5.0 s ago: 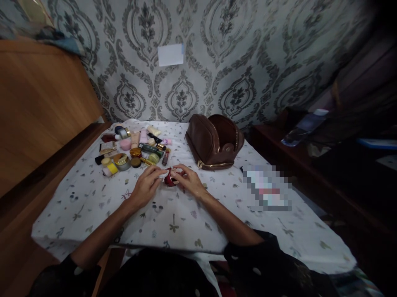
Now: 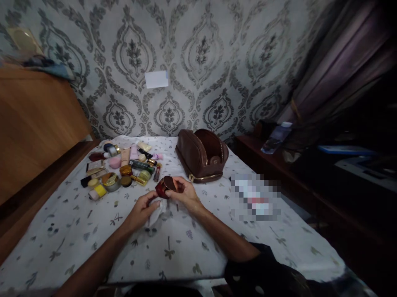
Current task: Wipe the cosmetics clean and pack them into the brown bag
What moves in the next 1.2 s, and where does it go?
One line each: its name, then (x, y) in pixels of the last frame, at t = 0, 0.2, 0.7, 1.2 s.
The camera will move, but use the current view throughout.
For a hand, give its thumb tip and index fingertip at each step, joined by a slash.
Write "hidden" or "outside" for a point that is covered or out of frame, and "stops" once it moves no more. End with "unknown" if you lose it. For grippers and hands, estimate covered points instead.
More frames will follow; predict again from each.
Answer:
red jar with rose-gold lid: (165, 187) (171, 186) (168, 199) (169, 194)
white wipe: (157, 210) (161, 213) (161, 192) (153, 193)
left hand: (161, 200)/(164, 197) (164, 204)/(167, 201) (165, 190)/(164, 185) (158, 187)/(156, 185)
right hand: (166, 193)/(169, 182) (166, 192)/(171, 180) (161, 209)/(165, 194) (162, 207)/(166, 190)

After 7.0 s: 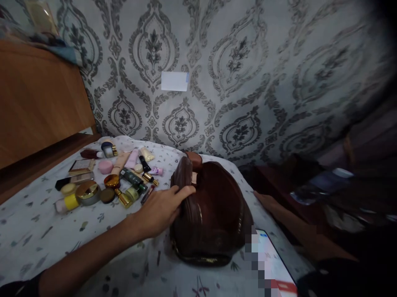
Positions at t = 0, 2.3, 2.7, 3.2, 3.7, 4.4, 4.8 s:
white wipe: hidden (142, 239) (87, 177) (90, 189) (93, 226) (89, 242) (89, 249)
frosted jar with gold lid: (88, 193) (88, 193) (85, 195) (96, 209) (108, 226) (112, 231) (111, 234)
brown leather cosmetics bag: (210, 210) (199, 216) stops
left hand: (175, 204)/(194, 189) (133, 240)/(145, 235) (87, 182)/(94, 177) (90, 196)/(94, 180) (92, 232)/(104, 207) (83, 238)/(103, 224) (76, 249)/(100, 239)

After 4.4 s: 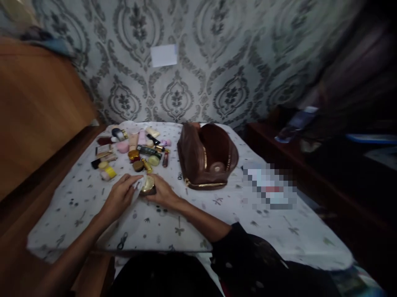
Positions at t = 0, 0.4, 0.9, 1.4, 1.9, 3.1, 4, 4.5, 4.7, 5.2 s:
white wipe: (138, 186) (141, 188) (139, 184) (127, 196) (136, 202) (127, 193) (131, 193) (127, 195) (127, 195) (131, 193)
frosted jar with gold lid: (147, 186) (147, 186) (145, 186) (143, 187) (144, 187) (145, 188) (140, 188) stops
left hand: (134, 184)/(142, 176) (133, 189)/(145, 182) (134, 182)/(143, 176) (128, 190)/(130, 187) (135, 201)/(138, 198) (130, 190)/(131, 191) (123, 197)/(133, 187) (117, 200)/(126, 194) (123, 196)/(130, 193) (129, 195)/(137, 189)

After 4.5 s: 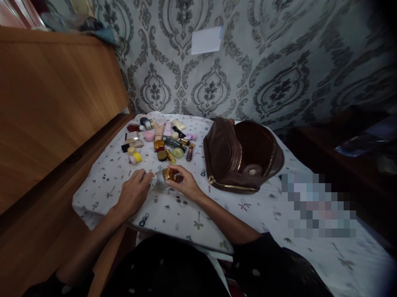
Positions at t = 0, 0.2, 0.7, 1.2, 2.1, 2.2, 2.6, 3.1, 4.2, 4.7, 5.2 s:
white wipe: (154, 180) (154, 179) (159, 178) (157, 182) (153, 179) (153, 179) (162, 182) (153, 180) (160, 185) (149, 182) (156, 182)
left hand: (145, 182)/(153, 179) (151, 180)/(156, 179) (157, 180)/(165, 175) (153, 182)/(163, 180) (150, 181)/(159, 178) (149, 181)/(158, 177) (155, 185)/(166, 183) (148, 183)/(157, 180) (154, 187)/(165, 184) (147, 185)/(155, 181) (150, 186)/(161, 182)

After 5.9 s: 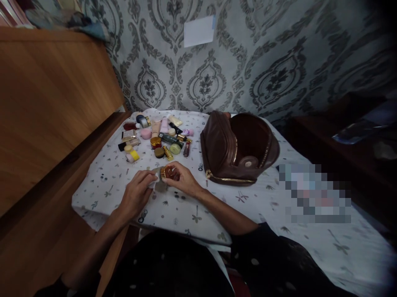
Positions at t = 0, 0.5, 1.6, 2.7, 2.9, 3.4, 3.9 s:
white wipe: (153, 182) (155, 182) (149, 178) (161, 182) (165, 184) (164, 185) (155, 182)
frosted jar with gold lid: (162, 174) (162, 174) (162, 171) (165, 172) (167, 170) (171, 166) (175, 171)
left hand: (148, 185)/(159, 181) (149, 187)/(160, 182) (148, 181)/(155, 177) (155, 184)/(165, 180) (158, 186)/(169, 182) (159, 184)/(169, 180) (153, 181)/(160, 176)
right hand: (162, 180)/(164, 168) (162, 181)/(163, 168) (165, 176)/(164, 162) (166, 172)/(168, 167) (169, 166)/(170, 167) (177, 158)/(174, 165) (178, 158)/(178, 166)

